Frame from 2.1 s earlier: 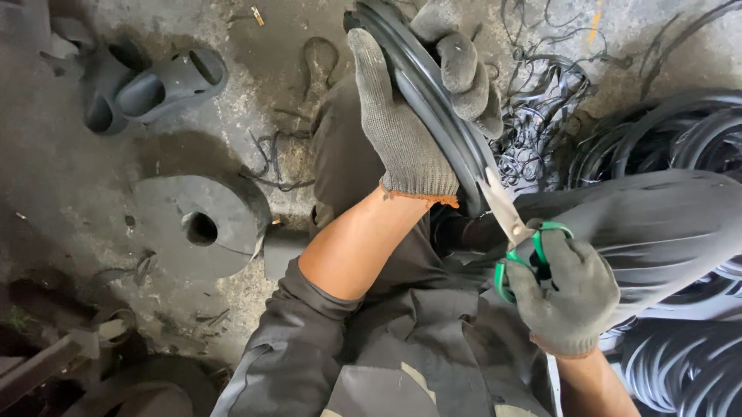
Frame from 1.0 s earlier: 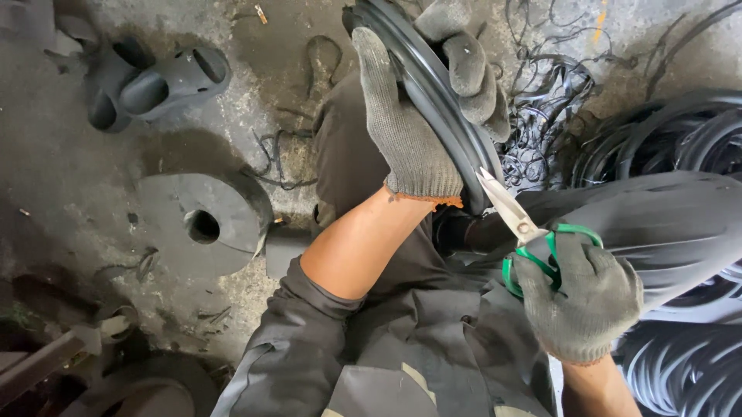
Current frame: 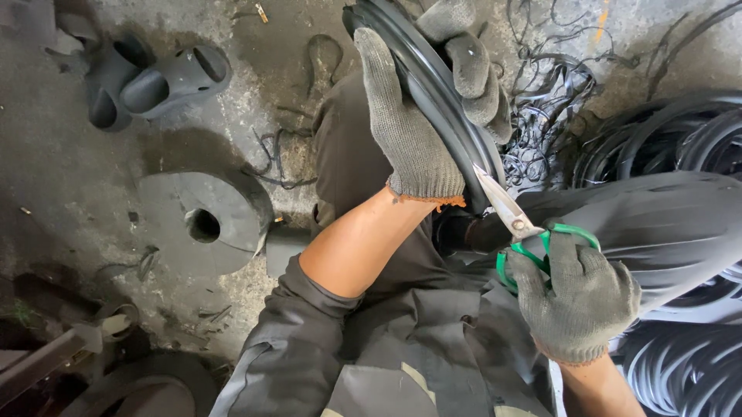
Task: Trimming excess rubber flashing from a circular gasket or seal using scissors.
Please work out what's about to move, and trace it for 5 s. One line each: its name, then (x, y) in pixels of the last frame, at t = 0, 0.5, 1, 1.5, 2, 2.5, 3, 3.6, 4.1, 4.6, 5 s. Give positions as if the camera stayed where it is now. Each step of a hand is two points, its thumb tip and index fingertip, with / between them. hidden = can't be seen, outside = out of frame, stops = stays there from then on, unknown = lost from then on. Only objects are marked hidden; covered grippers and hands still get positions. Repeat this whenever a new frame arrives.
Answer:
black rubber ring gasket: (429, 95) (433, 92) (434, 89) (437, 86) (451, 99) (449, 93) (450, 95) (453, 92) (458, 95) (465, 103) (445, 107)
green-handled scissors: (519, 226) (521, 221) (522, 217) (524, 213) (622, 197) (516, 217) (510, 206) (518, 207) (571, 208) (528, 206) (529, 206)
left hand: (354, 52)/(460, 28) (364, 51)/(471, 32) (374, 52)/(478, 42) (385, 57)/(481, 45) (388, 74)/(509, 111) (408, 80)/(446, 58) (409, 94)/(480, 104) (431, 103)/(444, 64) (408, 84)/(511, 134) (380, 67)/(511, 42) (363, 42)/(461, 16)
right hand: (505, 262)/(528, 252) (509, 257)/(547, 234) (512, 249)/(557, 228) (513, 248)/(563, 226) (604, 249)/(609, 229) (495, 249)/(547, 221) (494, 243)/(547, 205) (505, 242)/(551, 216) (551, 233)/(564, 203) (479, 223)/(526, 219) (513, 228)/(532, 221)

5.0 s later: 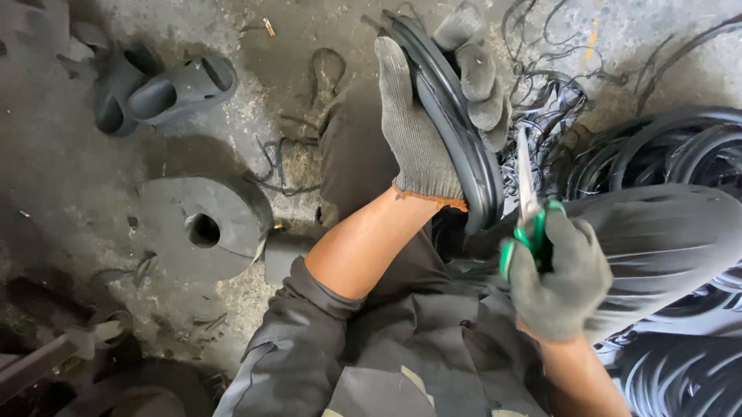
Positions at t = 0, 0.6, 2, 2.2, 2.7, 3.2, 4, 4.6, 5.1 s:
black rubber ring gasket: (452, 116) (447, 107) (449, 103) (450, 102) (456, 104) (463, 107) (466, 105) (464, 108) (483, 105)
green-handled scissors: (530, 214) (517, 241) (521, 230) (523, 228) (527, 225) (530, 221) (535, 215) (632, 225) (544, 172)
left hand: (375, 52)/(470, 31) (371, 51)/(458, 34) (387, 58)/(483, 41) (393, 60)/(488, 51) (420, 66)/(486, 64) (442, 86)/(455, 53) (481, 116)/(472, 78) (443, 80)/(516, 98) (480, 107)/(516, 112)
right hand: (514, 236)/(532, 230) (508, 269)/(543, 245) (506, 259)/(553, 234) (510, 259)/(554, 238) (513, 261)/(555, 243) (517, 258)/(564, 235) (526, 252)/(561, 237) (635, 264)/(630, 236) (497, 212)/(539, 201)

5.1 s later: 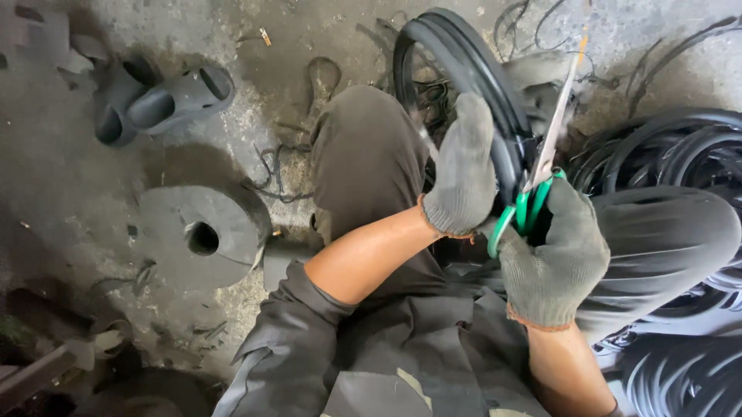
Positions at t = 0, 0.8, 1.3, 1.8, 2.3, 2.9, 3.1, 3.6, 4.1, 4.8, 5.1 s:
black rubber ring gasket: (478, 110) (447, 120) (441, 117) (440, 117) (439, 117) (442, 117) (447, 116) (466, 125) (460, 123) (455, 125) (453, 126)
green-handled scissors: (539, 176) (531, 253) (525, 249) (522, 246) (519, 241) (522, 235) (524, 233) (606, 224) (593, 246) (506, 228) (503, 227)
left hand: (474, 112)/(511, 116) (379, 67)/(480, 62) (379, 62)/(472, 108) (379, 65)/(474, 80) (387, 66)/(480, 69) (401, 67)/(486, 67) (405, 74)/(489, 92) (422, 89)/(504, 111) (417, 89)/(503, 130) (399, 87)/(474, 112) (393, 81)/(466, 95)
right hand: (493, 215)/(534, 205) (525, 281)/(543, 264) (519, 276)/(542, 261) (515, 275)/(536, 262) (509, 269)/(548, 248) (514, 268)/(549, 252) (514, 264)/(544, 253) (597, 263)/(599, 233) (580, 272)/(580, 256) (490, 259)/(539, 235) (486, 263)/(539, 237)

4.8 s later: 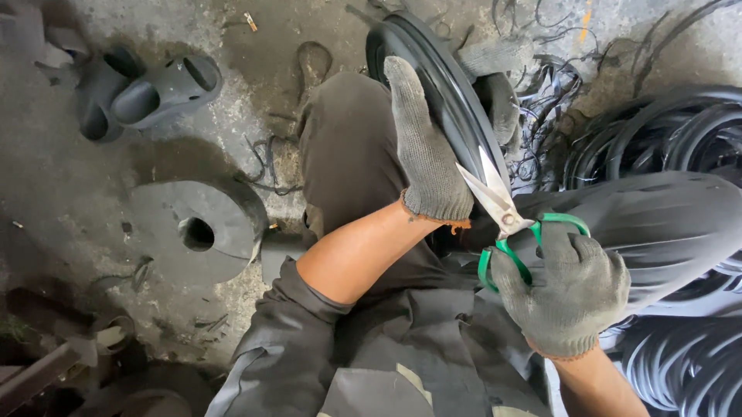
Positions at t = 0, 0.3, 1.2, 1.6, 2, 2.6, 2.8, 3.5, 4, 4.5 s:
black rubber ring gasket: (454, 114) (452, 114) (455, 103) (456, 102) (456, 102) (464, 132) (454, 120) (451, 116) (446, 113) (444, 112)
green-handled scissors: (509, 219) (506, 218) (523, 223) (521, 216) (572, 198) (536, 211) (520, 206) (521, 250) (518, 244) (519, 239)
left hand: (394, 73)/(475, 98) (388, 66)/(466, 80) (416, 86)/(462, 93) (422, 89)/(450, 60) (417, 85)/(495, 113) (374, 62)/(491, 35) (372, 63)/(482, 57) (375, 61)/(480, 54) (372, 61)/(475, 47) (377, 59)/(476, 44)
right hand: (493, 251)/(544, 226) (488, 255)/(544, 227) (508, 255)/(554, 225) (512, 250)/(559, 232) (553, 237)/(572, 218) (484, 239)/(526, 214) (486, 238)/(523, 231) (510, 275)/(539, 254) (510, 271)/(544, 246) (509, 269)/(548, 245)

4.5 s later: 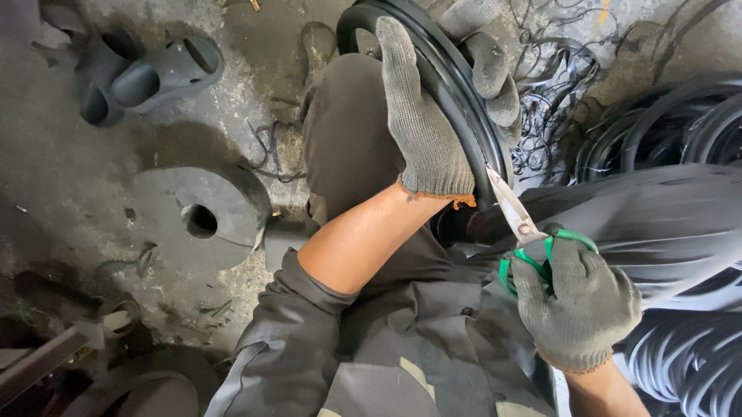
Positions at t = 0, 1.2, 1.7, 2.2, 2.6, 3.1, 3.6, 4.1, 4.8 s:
black rubber ring gasket: (448, 97) (448, 96) (451, 95) (455, 93) (459, 90) (460, 93) (490, 103) (462, 121) (449, 100)
green-handled scissors: (525, 229) (529, 221) (529, 216) (531, 213) (534, 202) (660, 138) (561, 199) (534, 209) (530, 238)
left hand: (376, 41)/(481, 23) (403, 45)/(496, 41) (412, 49)/(495, 48) (427, 65)/(500, 74) (443, 63)/(513, 82) (438, 72)/(536, 93) (441, 89)/(493, 87) (395, 58)/(492, 57) (373, 54)/(481, 35)
right hand: (514, 260)/(555, 235) (517, 256)/(559, 228) (519, 255)/(561, 229) (523, 251)/(561, 229) (524, 244)/(569, 226) (635, 179)/(615, 160) (500, 223)/(548, 214) (499, 238)/(539, 216) (519, 269)/(543, 259)

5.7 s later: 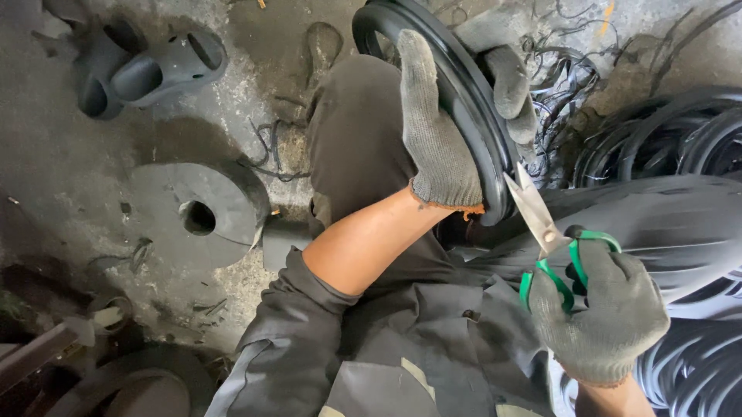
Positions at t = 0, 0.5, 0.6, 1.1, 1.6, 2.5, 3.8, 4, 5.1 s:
green-handled scissors: (550, 237) (521, 223) (520, 221) (523, 220) (527, 219) (560, 224) (533, 226) (533, 225) (587, 185)
left hand: (398, 53)/(500, 37) (403, 57)/(496, 38) (400, 54)/(494, 41) (398, 56)/(498, 40) (398, 58)/(495, 42) (403, 57)/(506, 45) (417, 64)/(497, 62) (421, 63)/(504, 65) (416, 81)/(526, 115)
right hand: (542, 267)/(572, 248) (504, 258)/(552, 226) (505, 254)/(555, 217) (506, 254)/(555, 234) (518, 251)/(556, 236) (548, 253)/(560, 243) (523, 258)/(554, 246) (522, 259)/(567, 235) (594, 208)/(574, 191)

